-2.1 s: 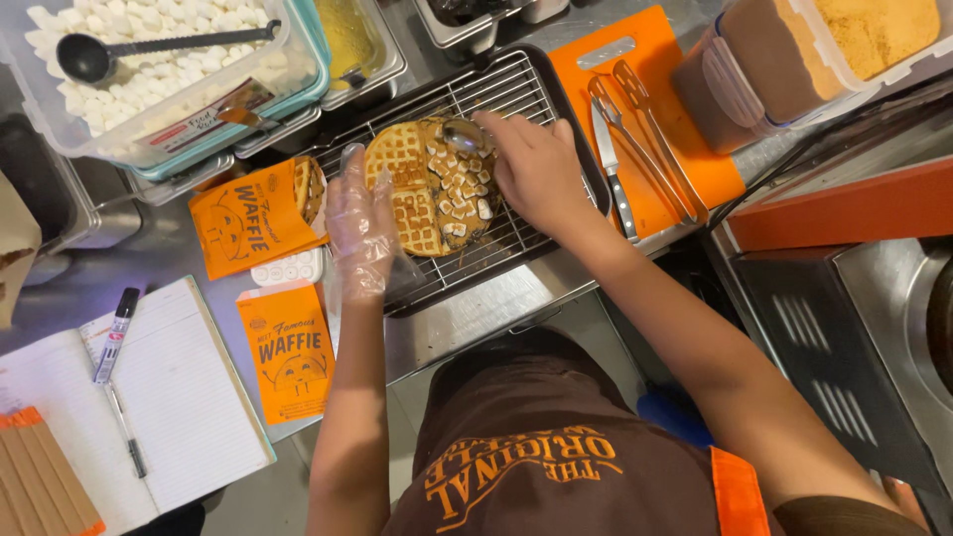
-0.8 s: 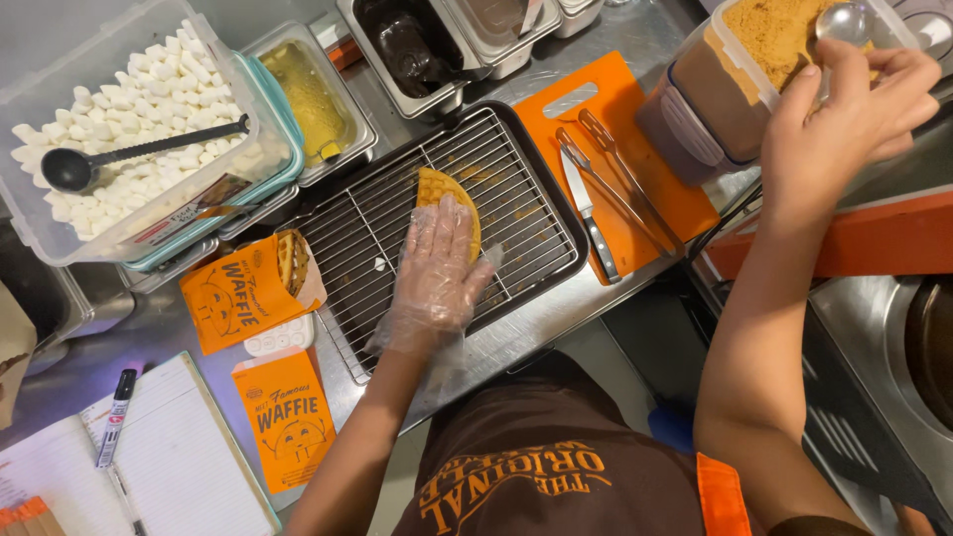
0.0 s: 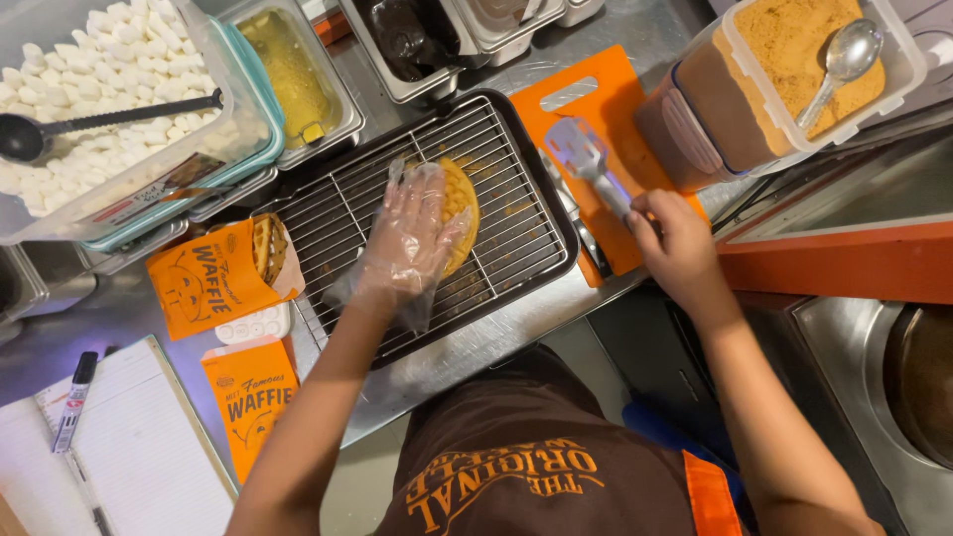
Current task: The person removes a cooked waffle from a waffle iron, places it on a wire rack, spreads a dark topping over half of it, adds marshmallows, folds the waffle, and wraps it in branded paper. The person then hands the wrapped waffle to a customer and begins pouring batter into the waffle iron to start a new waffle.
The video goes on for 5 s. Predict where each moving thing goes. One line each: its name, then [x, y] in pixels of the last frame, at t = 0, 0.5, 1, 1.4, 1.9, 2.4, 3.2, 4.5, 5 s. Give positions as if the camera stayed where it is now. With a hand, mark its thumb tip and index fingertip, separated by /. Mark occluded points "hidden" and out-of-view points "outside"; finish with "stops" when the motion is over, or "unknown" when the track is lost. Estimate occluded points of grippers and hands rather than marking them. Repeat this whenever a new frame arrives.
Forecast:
waffle with marshmallow filling: [451, 216] [465, 226] [471, 230] [437, 238] [430, 240] [426, 243] [384, 287] [266, 220] [254, 214]
orange paper waffle sleeve: [256, 402] [256, 402] [256, 402] [232, 422] [256, 409] [294, 378] [272, 372] [189, 283] [193, 274]
metal tongs: [599, 174] [507, 250] [509, 249] [492, 248] [488, 249] [485, 262] [458, 295] [312, 260] [392, 230]
clear plastic glove: [405, 238] [392, 238] [333, 285] [232, 442] [265, 459] [302, 425] [282, 437] [138, 357] [103, 345]
left hand: [455, 219]/[433, 171] [447, 212]/[457, 170] [394, 238]/[385, 204] [282, 371]/[204, 382] [296, 387]/[278, 384] [344, 349]/[285, 361] [300, 350]/[302, 378] [162, 272]/[148, 256] [173, 263]/[155, 248]
right hand: [631, 217]/[634, 212] [553, 257]/[558, 261] [512, 256]/[504, 253] [491, 261]/[490, 269] [490, 267]/[493, 277] [490, 289]/[477, 280] [461, 337]/[443, 322] [265, 305]/[279, 302] [358, 283]/[357, 259]

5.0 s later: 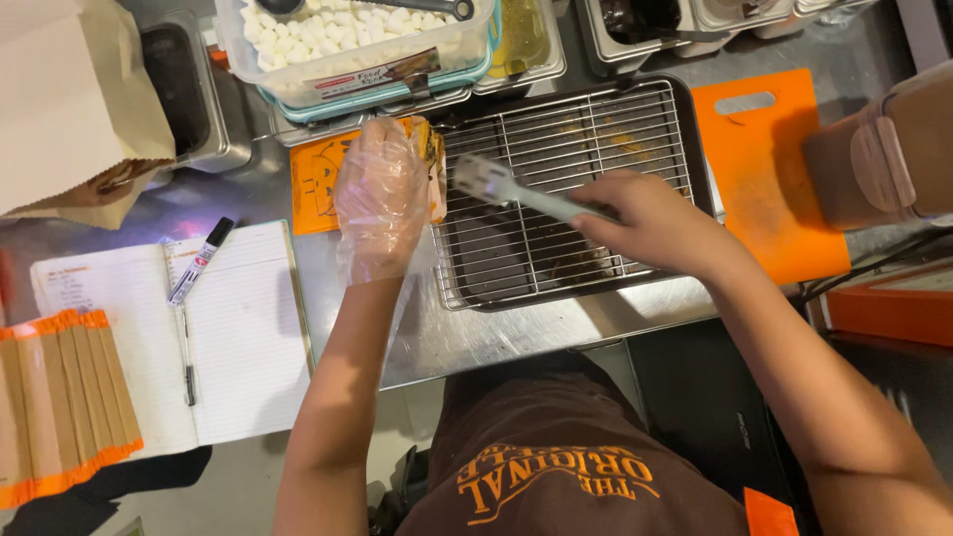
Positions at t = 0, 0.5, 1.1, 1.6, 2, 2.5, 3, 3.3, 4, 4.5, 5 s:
waffle with marshmallow filling: [424, 144] [417, 149] [417, 149] [417, 149] [417, 149] [417, 149] [417, 149] [417, 149] hidden hidden [369, 263]
orange paper waffle sleeve: [350, 182] [358, 171] [358, 171] [358, 171] [358, 171] [358, 171] [358, 171] [358, 171] [403, 177] [408, 198] [374, 291]
waffle in orange paper sleeve: [378, 193] [378, 193] [378, 193] [378, 193] [378, 193] [378, 193] [378, 193] [378, 193] [415, 224] [368, 235] [314, 248]
metal tongs: [536, 198] [576, 173] [592, 169] stops
clear plastic glove: [381, 197] [428, 302] [581, 413] [677, 397] [644, 399] [609, 362] [582, 406] [558, 389] stops
left hand: [413, 152]/[402, 134] [409, 254]/[491, 229] [605, 363]/[658, 369] [646, 372]/[677, 372] [621, 386]/[641, 386] [652, 423]/[645, 390] [617, 386]/[605, 363] [521, 391]/[520, 382] [316, 184]/[274, 149] [315, 222]/[326, 184] [287, 358]/[277, 256]
right hand: [572, 221]/[566, 201] [590, 233]/[592, 200] [708, 362]/[695, 368] [755, 385]/[752, 379] [700, 396]/[702, 389] [623, 364]/[624, 357] [619, 346]/[626, 340] [604, 367]/[613, 358] [370, 221]/[402, 213] [364, 209]/[399, 202] [305, 344]/[347, 281]

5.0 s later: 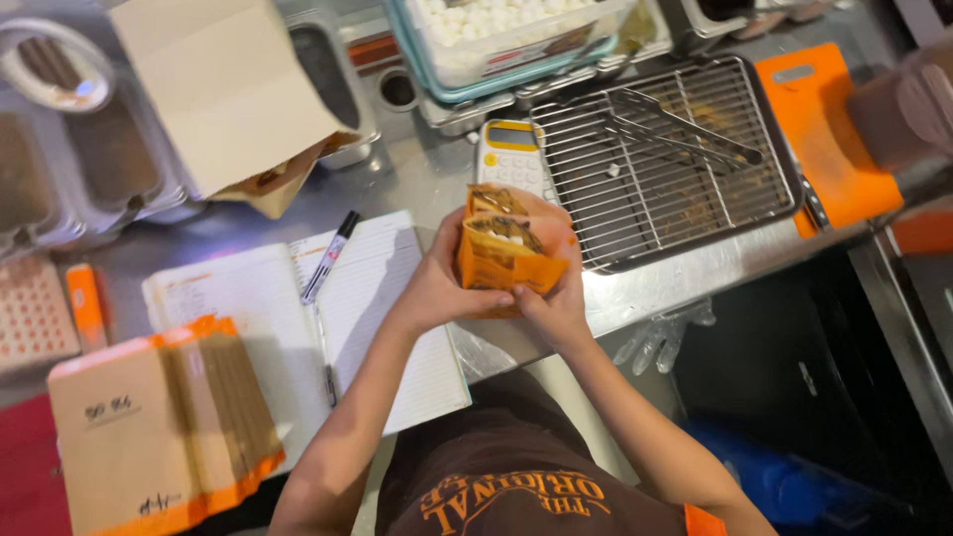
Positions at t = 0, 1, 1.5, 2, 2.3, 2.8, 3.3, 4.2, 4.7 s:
waffle with marshmallow filling: [506, 234] [299, 442] [300, 446] [193, 520] [139, 480] [323, 294] [458, 246] [461, 246] [504, 263]
orange paper waffle sleeve: [509, 261] [351, 400] [353, 399] [289, 447] [269, 421] [493, 293] [558, 255] [484, 268] [512, 272]
waffle in orange paper sleeve: [503, 204] [258, 410] [261, 410] [170, 454] [158, 392] [337, 175] [477, 153] [448, 189] [499, 223]
brown paper bag: [231, 92] [235, 138] [173, 129] [298, 183] [485, 340] [548, 358] [643, 385] [596, 304] [565, 294]
left hand: [508, 298]/[480, 210] [351, 437]/[301, 419] [347, 442]/[287, 427] [300, 485]/[197, 472] [294, 462]/[204, 421] [506, 393]/[495, 321] [537, 295]/[540, 256] [495, 266]/[416, 189] [528, 291]/[500, 202]
right hand: [519, 285]/[547, 226] [308, 192]/[318, 182] [252, 95]/[248, 83] [403, 128]/[407, 102] [542, 308]/[529, 289] [590, 316]/[563, 273] [595, 307]/[518, 177] [599, 301]/[621, 271] [594, 305]/[584, 292]

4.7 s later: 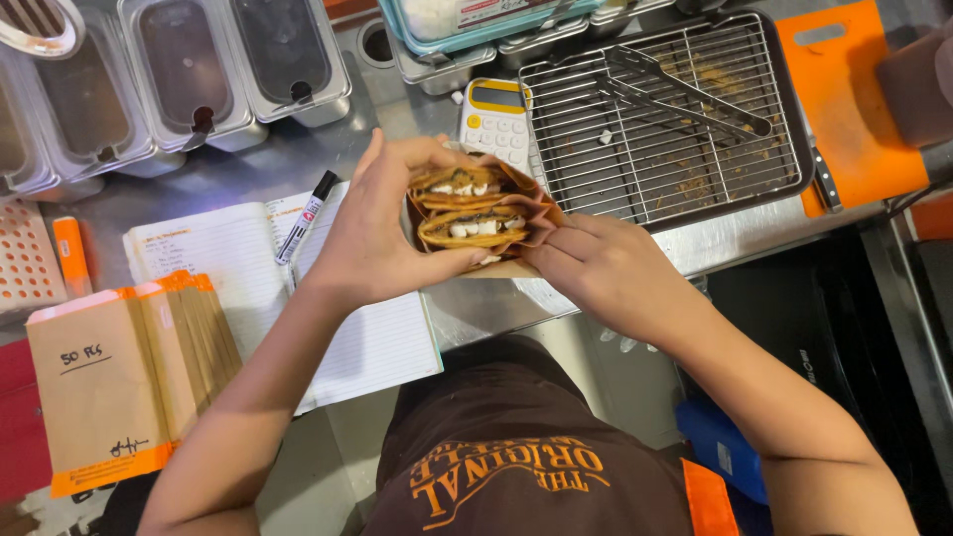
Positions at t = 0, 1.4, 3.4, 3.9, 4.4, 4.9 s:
brown paper bag: [499, 256] outside hidden hidden hidden hidden
clear tub of marshmallows with scoop: [484, 15] [484, 15] [484, 15] outside outside [464, 279]
teal plastic lid: [491, 39] [491, 39] [491, 39] [492, 24] [460, 25] [354, 28]
left hand: [480, 256]/[447, 155] [288, 10]/outside outside outside outside outside
right hand: [550, 273]/[539, 258] outside outside outside outside [575, 254]/[577, 237]

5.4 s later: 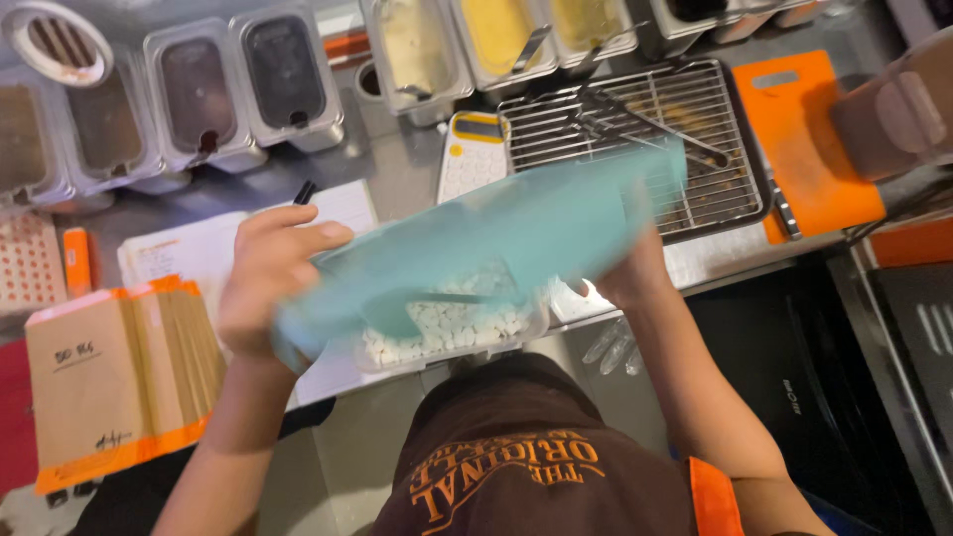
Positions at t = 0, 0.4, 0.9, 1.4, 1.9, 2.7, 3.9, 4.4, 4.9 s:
metal spoon: outside outside outside outside outside outside outside outside [760, 151]
clear tub of marshmallows with scoop: [451, 325] [435, 297] [426, 292] [429, 293] [409, 280] [784, 164] outside stops
teal plastic lid: [484, 246] [435, 269] [425, 268] [430, 270] [411, 264] [871, 121] outside stops
clear container of brown crumbs: [931, 97] [931, 97] [931, 97] [931, 97] [931, 97] [931, 97] [931, 97] outside [661, 182]
clear square lid with label: [908, 112] [908, 112] [908, 112] [908, 112] [908, 112] [908, 112] [908, 112] outside outside
left hand: [331, 278]/[312, 263] [306, 273]/[334, 237] [335, 258]/[315, 229] [361, 234]/[359, 190] [318, 205]/[361, 205] [737, 85]/[727, 70] outside outside [733, 105]/[715, 104]
right hand: [624, 165]/[537, 203] [541, 259]/[550, 234] [527, 260]/[551, 224] [470, 360]/[542, 253] [455, 343]/[522, 261] outside outside outside outside

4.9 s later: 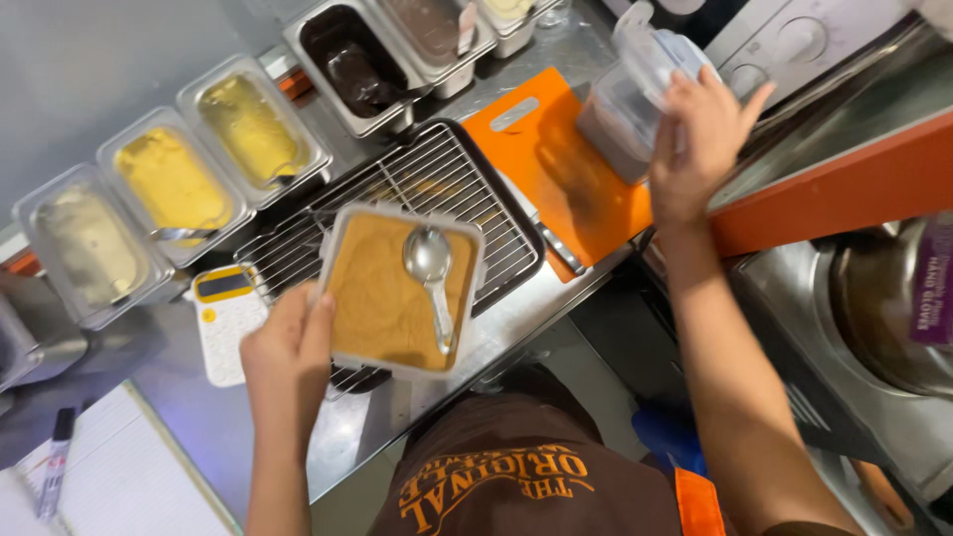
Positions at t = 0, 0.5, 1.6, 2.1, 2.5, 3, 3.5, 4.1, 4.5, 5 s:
clear container of brown crumbs: [399, 290] [361, 322] [372, 321] [381, 329] [397, 329] [517, 282] outside outside hidden hidden
clear square lid with label: [666, 67] [430, 262] [367, 319] [376, 326] [392, 326] [516, 281] outside hidden hidden hidden
left hand: [325, 301]/[326, 289] [302, 318]/[300, 303] [249, 338]/[277, 296] [280, 319]/[302, 296] [279, 340]/[322, 323] [453, 305]/[435, 210] outside outside outside outside
right hand: [664, 106]/[663, 102] [511, 270]/[497, 255] [402, 325]/[405, 272] [425, 310]/[410, 276] [456, 309]/[436, 276] [643, 301]/[626, 229] [685, 290]/[691, 239] [635, 260]/[632, 222] [623, 244]/[595, 260] [563, 286]/[541, 283]

